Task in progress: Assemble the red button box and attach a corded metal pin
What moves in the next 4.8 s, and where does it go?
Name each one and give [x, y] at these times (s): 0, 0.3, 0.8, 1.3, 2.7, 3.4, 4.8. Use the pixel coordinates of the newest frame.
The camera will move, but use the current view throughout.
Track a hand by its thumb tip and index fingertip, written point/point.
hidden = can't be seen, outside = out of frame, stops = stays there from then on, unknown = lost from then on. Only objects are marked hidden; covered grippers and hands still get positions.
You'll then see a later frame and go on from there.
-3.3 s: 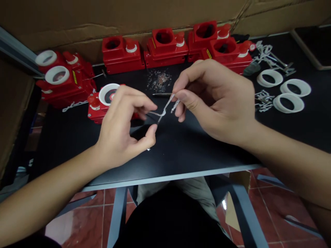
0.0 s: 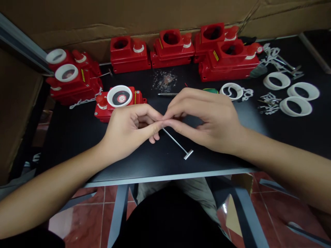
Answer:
T-shaped metal pin: [176, 143] [177, 141] [168, 137] [178, 145] [162, 151] [161, 150] [163, 139]
white cord: [163, 121] [169, 117] [163, 112] [167, 116] [166, 121] [165, 120] [165, 112]
left hand: [169, 125]/[164, 127] [167, 124]/[165, 126] [169, 120]/[166, 118] [176, 121]/[169, 123] [184, 135]/[163, 133] [175, 128]/[166, 129] [170, 112]/[165, 113]
right hand: [166, 127]/[165, 120] [166, 116]/[172, 115] [167, 124]/[175, 112] [175, 130]/[166, 130] [176, 134]/[170, 139] [173, 130]/[165, 133] [172, 123]/[171, 122]

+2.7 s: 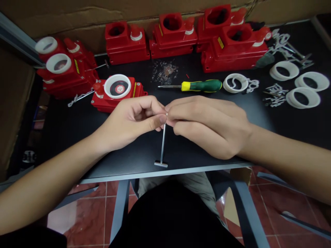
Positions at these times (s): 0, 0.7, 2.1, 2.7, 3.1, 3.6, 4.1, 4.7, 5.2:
T-shaped metal pin: [163, 145] [162, 145] [165, 134] [159, 134] [161, 141] [159, 144] [159, 147] [159, 143] [158, 141]
white cord: [167, 114] [166, 114] [165, 104] [165, 105] [164, 116] [166, 116] [166, 118] [172, 114] [170, 114]
left hand: [187, 128]/[164, 127] [176, 121]/[167, 123] [172, 104]/[166, 106] [169, 104]/[166, 105] [182, 114]/[166, 119] [175, 123]/[168, 123] [178, 127]/[171, 124] [186, 119]/[171, 123] [175, 117]/[176, 122]
right hand: [178, 127]/[171, 133] [175, 123]/[166, 128] [173, 117]/[172, 115] [173, 116]/[174, 116] [174, 121]/[166, 120] [171, 124]/[173, 124] [171, 122]/[173, 120] [178, 109]/[178, 115] [176, 113]/[178, 116]

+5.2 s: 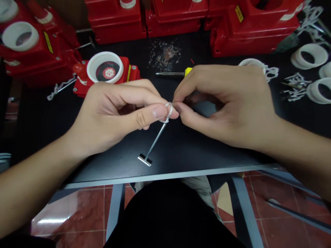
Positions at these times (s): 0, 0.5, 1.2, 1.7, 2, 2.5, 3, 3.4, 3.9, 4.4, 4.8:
T-shaped metal pin: [155, 143] [149, 137] [146, 131] [154, 104] [157, 104] [154, 128] [162, 141] [158, 141] stops
white cord: [169, 110] [177, 101] [178, 91] [181, 86] [185, 86] [194, 84] [197, 93] [189, 96] [178, 111] [168, 120] [164, 120]
left hand: [176, 115]/[178, 120] [170, 118]/[170, 123] [167, 118]/[164, 102] [165, 110]/[160, 102] [158, 110]/[165, 95] [170, 129]/[166, 98] [171, 133]/[172, 105] [171, 131]/[171, 110] [173, 119]/[171, 120] [169, 129]/[165, 128] [167, 130]/[163, 129]
right hand: [177, 108]/[179, 112] [179, 86]/[191, 95] [194, 76]/[207, 88] [200, 67]/[217, 79] unknown

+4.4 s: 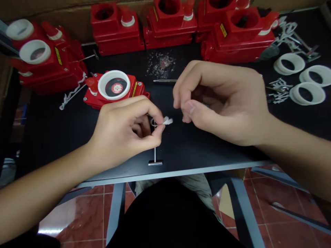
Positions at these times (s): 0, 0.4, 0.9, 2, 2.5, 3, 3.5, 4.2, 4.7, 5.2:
white cord: [165, 121] [161, 122] [170, 117] [162, 107] [170, 117] [165, 115] [167, 122] [167, 120] [168, 121] [163, 114]
left hand: [166, 130]/[162, 129] [164, 130]/[161, 129] [163, 131]/[162, 130] [167, 113]/[166, 119] [170, 129]/[168, 132] [170, 120]/[165, 122] [167, 130]/[166, 129] [168, 128]/[168, 128] [168, 128]/[168, 129] [170, 125]/[169, 124]
right hand: [180, 109]/[186, 111] [166, 129]/[165, 121] [172, 117]/[183, 112] [172, 120]/[170, 122] [176, 113]/[176, 108] [171, 124]/[168, 124] [169, 124]/[173, 126] [170, 123]/[180, 126] [171, 123]/[178, 124] [165, 124]/[178, 117]

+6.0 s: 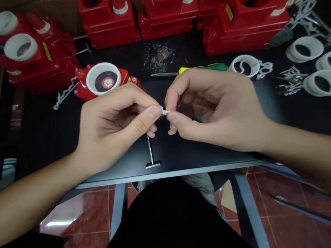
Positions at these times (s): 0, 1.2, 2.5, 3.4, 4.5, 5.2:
white cord: [165, 112] [164, 118] [162, 112] [163, 110] [160, 105] [164, 110]
right hand: [161, 134]/[174, 115] [156, 144]/[170, 123] [159, 121]/[170, 117] [155, 134]/[171, 117] [162, 114]/[169, 115] [161, 117]/[168, 119]

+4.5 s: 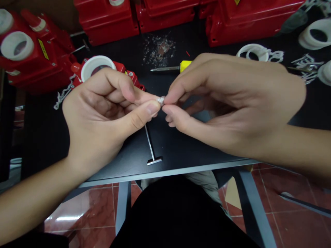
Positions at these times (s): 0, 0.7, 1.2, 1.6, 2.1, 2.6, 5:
white cord: [161, 101] [165, 107] [168, 107] [167, 110] [167, 113] [164, 115] [168, 107]
left hand: [158, 110]/[140, 105] [164, 116]/[153, 109] [164, 118]/[163, 102] [165, 119]/[176, 104] [169, 121]/[168, 115] [171, 128]/[167, 121] [158, 114]/[156, 117]
right hand: [163, 111]/[170, 111] [162, 114]/[169, 116] [171, 114]/[175, 117] [164, 122]/[178, 116] [161, 123]/[176, 121] [159, 122]/[180, 122] [173, 114]/[189, 106]

